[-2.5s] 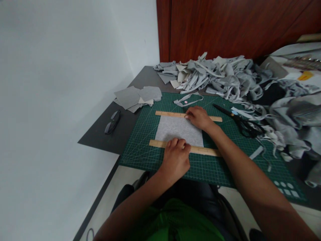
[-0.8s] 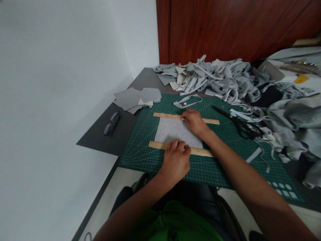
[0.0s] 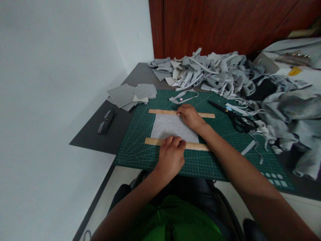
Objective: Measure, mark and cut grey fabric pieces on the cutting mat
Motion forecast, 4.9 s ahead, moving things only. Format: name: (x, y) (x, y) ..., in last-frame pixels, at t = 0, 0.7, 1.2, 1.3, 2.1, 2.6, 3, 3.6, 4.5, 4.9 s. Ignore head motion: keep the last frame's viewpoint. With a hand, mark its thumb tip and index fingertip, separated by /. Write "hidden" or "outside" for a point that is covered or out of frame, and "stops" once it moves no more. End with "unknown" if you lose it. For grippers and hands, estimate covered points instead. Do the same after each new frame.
left hand: (181, 149)/(185, 144) (180, 147)/(186, 145) (188, 151)/(186, 146) (185, 151)/(186, 145) (180, 145)/(186, 145) (183, 146)/(186, 145) stops

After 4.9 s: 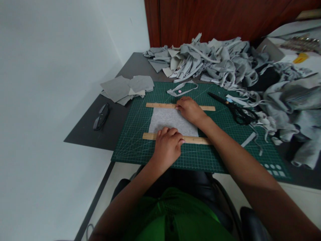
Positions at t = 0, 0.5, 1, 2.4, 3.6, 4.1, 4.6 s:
right hand: (178, 107)/(176, 110) (181, 107)/(176, 110) (181, 108)/(177, 109) (196, 106)/(195, 105) (199, 113)/(198, 108) (200, 113)/(199, 109) (179, 105)/(175, 107)

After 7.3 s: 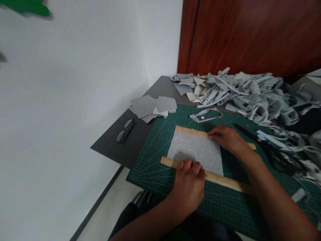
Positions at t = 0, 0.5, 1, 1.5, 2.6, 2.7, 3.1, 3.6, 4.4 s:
wooden ruler: (213, 137) (213, 137) (214, 137) (212, 136) (210, 134) (210, 133) (209, 133) (209, 133) (206, 133)
right hand: (211, 136)/(208, 136) (210, 135)/(207, 136) (210, 136)/(208, 136) (210, 136)/(208, 135) (216, 136)/(213, 133) (214, 136)/(213, 134) (212, 136)/(213, 133) (214, 135)/(214, 134) (225, 141)/(226, 137)

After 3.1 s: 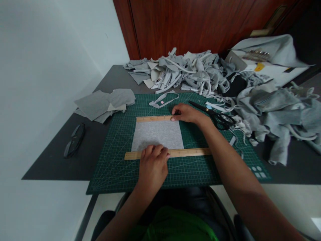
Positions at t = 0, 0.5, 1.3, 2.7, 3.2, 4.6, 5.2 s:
left hand: (167, 155)/(169, 153) (166, 155)/(169, 154) (166, 155)/(168, 153) (165, 155)/(168, 153) (165, 154)/(168, 153) (177, 163)/(181, 150) (178, 166)/(186, 156)
right hand: (172, 120)/(172, 117) (173, 118)/(173, 117) (183, 121)/(183, 117) (171, 119)/(172, 118) stops

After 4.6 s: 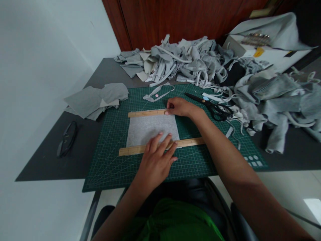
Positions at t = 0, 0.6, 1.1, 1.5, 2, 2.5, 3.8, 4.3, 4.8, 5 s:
wooden ruler: (161, 112) (162, 112) (161, 112) (161, 112) (164, 104) (159, 104) stops
wooden ruler: (165, 146) (165, 146) (165, 146) (165, 146) (165, 146) (160, 146) hidden (197, 122) stops
black scissors: (211, 106) (211, 106) (211, 106) (211, 106) (211, 106) (211, 106) (211, 106) (210, 108) (215, 115) (215, 111)
left hand: (172, 157)/(177, 144) (174, 160)/(182, 150) (173, 160)/(182, 153) (174, 162)/(182, 154) (174, 166)/(182, 158) (177, 163)/(180, 156) (176, 162)/(181, 155) (174, 159)/(182, 153) (170, 157)/(183, 157) (169, 158)/(183, 157)
right hand: (166, 113)/(168, 111) (166, 113)/(168, 111) (166, 113)/(168, 110) (166, 113)/(168, 110) (167, 105)/(168, 101) (174, 134)/(171, 131) unknown

